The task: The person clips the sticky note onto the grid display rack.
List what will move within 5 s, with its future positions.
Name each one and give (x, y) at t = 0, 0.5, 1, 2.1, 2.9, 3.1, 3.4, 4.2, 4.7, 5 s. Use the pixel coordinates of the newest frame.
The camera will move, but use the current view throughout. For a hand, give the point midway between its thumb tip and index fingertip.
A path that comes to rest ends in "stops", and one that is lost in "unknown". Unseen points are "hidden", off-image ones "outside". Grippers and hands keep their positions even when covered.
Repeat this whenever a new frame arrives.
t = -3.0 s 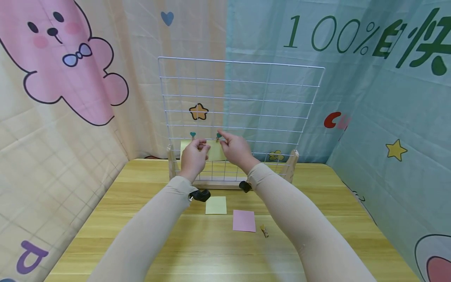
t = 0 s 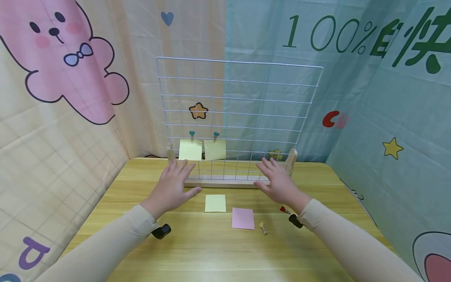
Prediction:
left hand: (196, 177) (197, 183) (196, 190) (198, 200) (206, 202) stops
right hand: (255, 174) (260, 180) (267, 186) (279, 200) (281, 207) (281, 208) stops

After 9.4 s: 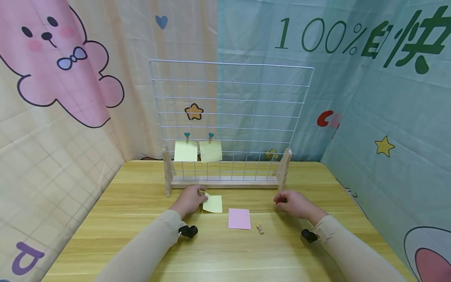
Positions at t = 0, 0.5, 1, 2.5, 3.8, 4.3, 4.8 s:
pale yellow sticky note: (212, 204) (212, 203) (214, 201) (227, 173) (229, 153) stops
wooden clip with red heart: (277, 203) (276, 203) (274, 201) (266, 181) (248, 150) (238, 141) (235, 139)
left hand: (206, 195) (206, 194) (208, 192) (219, 164) (220, 145) stops
right hand: (275, 206) (273, 204) (271, 201) (266, 182) (248, 149) (238, 140) (233, 137)

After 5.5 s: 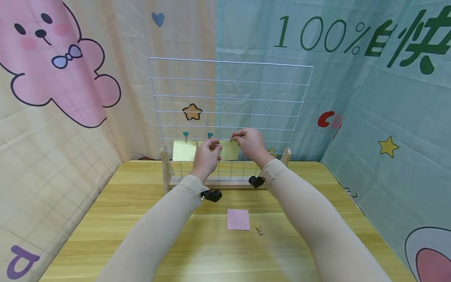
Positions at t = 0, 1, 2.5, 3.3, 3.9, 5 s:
left hand: (220, 144) (220, 144) (220, 145) (220, 145) (219, 150) (215, 176)
right hand: (230, 136) (228, 136) (229, 135) (228, 137) (228, 137) (237, 152)

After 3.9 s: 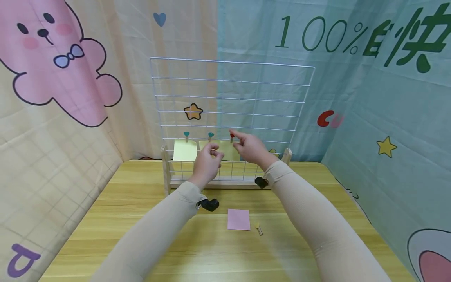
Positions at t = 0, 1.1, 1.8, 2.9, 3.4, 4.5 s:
left hand: (220, 150) (216, 176) (211, 186) (206, 199) (211, 205) (227, 213)
right hand: (229, 137) (238, 152) (253, 171) (261, 202) (262, 213) (260, 227)

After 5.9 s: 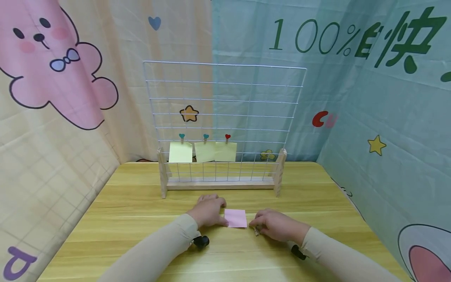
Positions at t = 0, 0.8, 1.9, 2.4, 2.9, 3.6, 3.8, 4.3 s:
pink sticky note: (235, 219) (236, 215) (236, 215) (236, 218) (236, 219) (237, 214) (237, 211) (240, 201)
wooden clip with yellow heart: (256, 230) (258, 231) (258, 223) (260, 221) (261, 220) (263, 211) (263, 208) (264, 195)
left hand: (227, 218) (227, 212) (230, 214) (230, 214) (230, 213) (231, 206) (232, 203) (235, 192)
right hand: (253, 230) (258, 234) (257, 225) (259, 221) (258, 219) (261, 211) (262, 208) (264, 195)

